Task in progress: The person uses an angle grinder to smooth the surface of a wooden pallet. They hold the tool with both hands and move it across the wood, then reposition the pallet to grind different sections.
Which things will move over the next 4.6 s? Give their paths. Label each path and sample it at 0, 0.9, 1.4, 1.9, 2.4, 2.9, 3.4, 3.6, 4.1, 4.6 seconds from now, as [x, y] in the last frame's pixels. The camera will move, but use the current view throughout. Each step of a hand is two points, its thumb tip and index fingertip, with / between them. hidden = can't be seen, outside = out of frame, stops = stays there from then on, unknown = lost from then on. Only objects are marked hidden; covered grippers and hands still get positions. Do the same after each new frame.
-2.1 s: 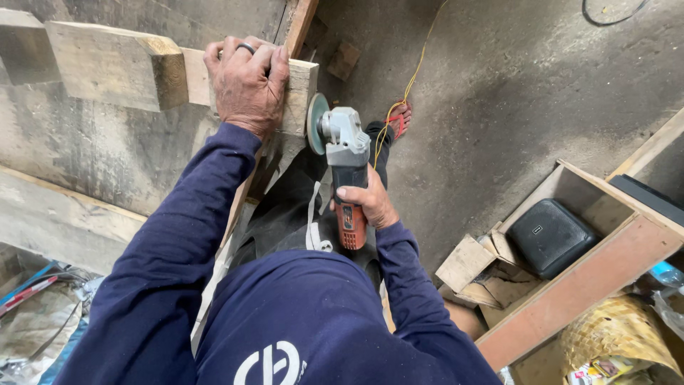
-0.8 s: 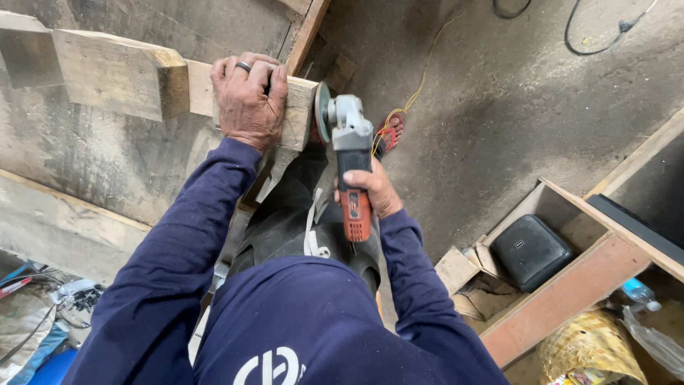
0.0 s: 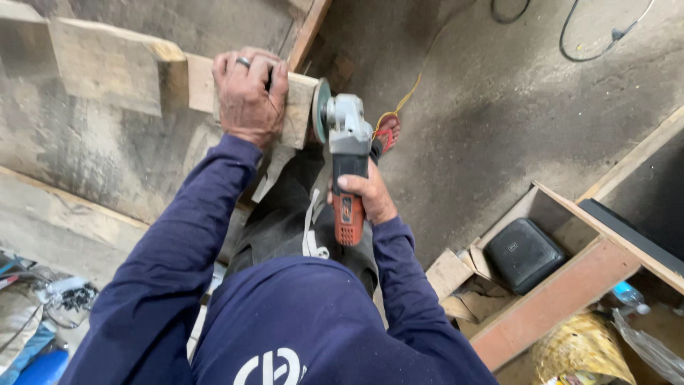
orange and grey angle grinder: [349, 163] [341, 183] [347, 154] [344, 162] [341, 174] [333, 190] [340, 177] [345, 168] [362, 132] [367, 104]
wooden pallet plank with blocks: [118, 66] [119, 60] [122, 61] [122, 59] [120, 59] [118, 62] [117, 63] [115, 56] [96, 66] [77, 93]
left hand: [284, 62]/[276, 69] [287, 57]/[277, 65] [289, 59]/[279, 67] [290, 58]/[280, 66] [285, 60]/[275, 64] [285, 59]/[276, 64] [282, 60]/[272, 64] [280, 56]/[271, 57] [278, 74]/[266, 70] [334, 202]/[319, 167]
right hand: [346, 181]/[340, 161] [336, 197]/[332, 181] [342, 167]/[337, 159] [339, 173]/[337, 162] [335, 186]/[333, 170] [324, 202]/[323, 185] [332, 189]/[333, 170] [340, 182]/[337, 163] [356, 145]/[343, 144] [368, 109]/[348, 108]

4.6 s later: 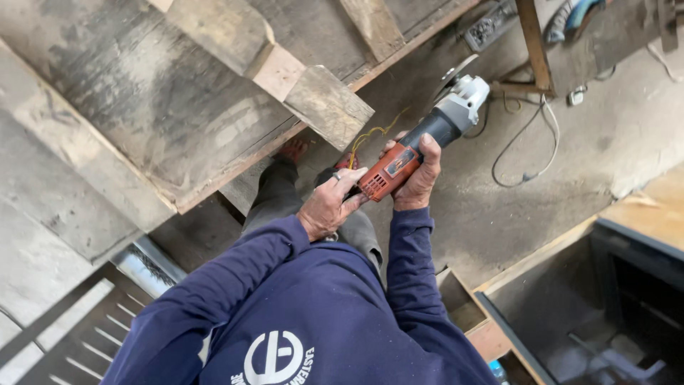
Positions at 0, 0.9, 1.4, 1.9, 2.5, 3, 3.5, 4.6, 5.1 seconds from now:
orange and grey angle grinder: [425, 137] [359, 111] [280, 49] [255, 19] [296, 44] [394, 136] [386, 172] [376, 153] [369, 163]
wooden pallet plank with blocks: [219, 27] [195, 22] outside outside outside outside outside outside outside
left hand: [366, 198]/[367, 167] [235, 68]/[229, 11] [215, 23]/outside outside [216, 51]/[254, 8] [310, 80]/[353, 24] [339, 37]/[330, 21] [379, 41]/[361, 55] [378, 43]/[362, 54]
right hand: [428, 139]/[404, 136] [351, 124]/[348, 118] [262, 65]/[275, 59] [235, 36]/[248, 36] [281, 53]/[290, 53] [380, 141]/[381, 138] [380, 178]/[372, 172] [374, 165]/[364, 159] [371, 164]/[359, 157]

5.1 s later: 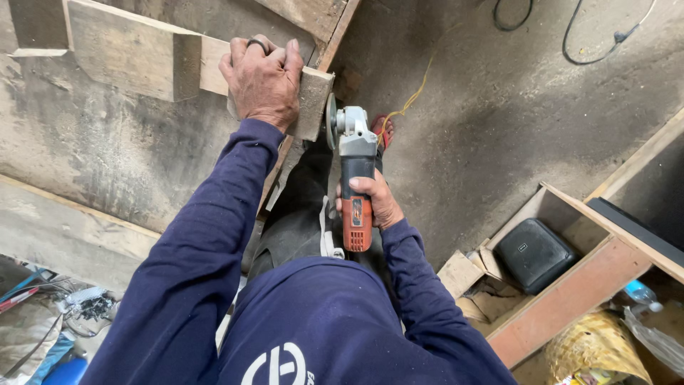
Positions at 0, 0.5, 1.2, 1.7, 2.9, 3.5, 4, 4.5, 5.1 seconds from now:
orange and grey angle grinder: [357, 171] [359, 147] [356, 150] [360, 152] [354, 152] [349, 167] [346, 178] [347, 176] [343, 184]
right hand: [356, 176]/[347, 166] [353, 165]/[348, 159] [348, 163]/[347, 150] [353, 162]/[351, 145] [347, 165]/[347, 148] [340, 182]/[340, 162] [336, 193]/[339, 174] [339, 186]/[339, 164] [335, 195]/[337, 174]

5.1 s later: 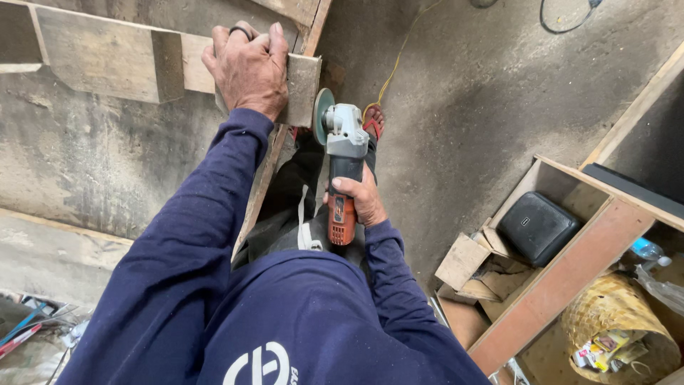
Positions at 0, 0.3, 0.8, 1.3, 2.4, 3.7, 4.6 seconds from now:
orange and grey angle grinder: [345, 169] [343, 177] [341, 181] [348, 153] [353, 168] [354, 151] [370, 155]
wooden pallet plank with blocks: [109, 55] [109, 55] [108, 56] [112, 49] [119, 56] [111, 45] [90, 49]
left hand: [280, 25]/[276, 52] [281, 23]/[277, 48] [279, 30]/[275, 52] [281, 21]/[277, 48] [282, 26]/[277, 51] [282, 26]/[278, 52] [121, 31]/[104, 13]
right hand: [338, 180]/[337, 160] [336, 189]/[336, 170] [336, 193]/[332, 176] [343, 161]/[339, 144] [347, 179]/[340, 152] [352, 159]/[344, 148] [361, 186]/[384, 140]

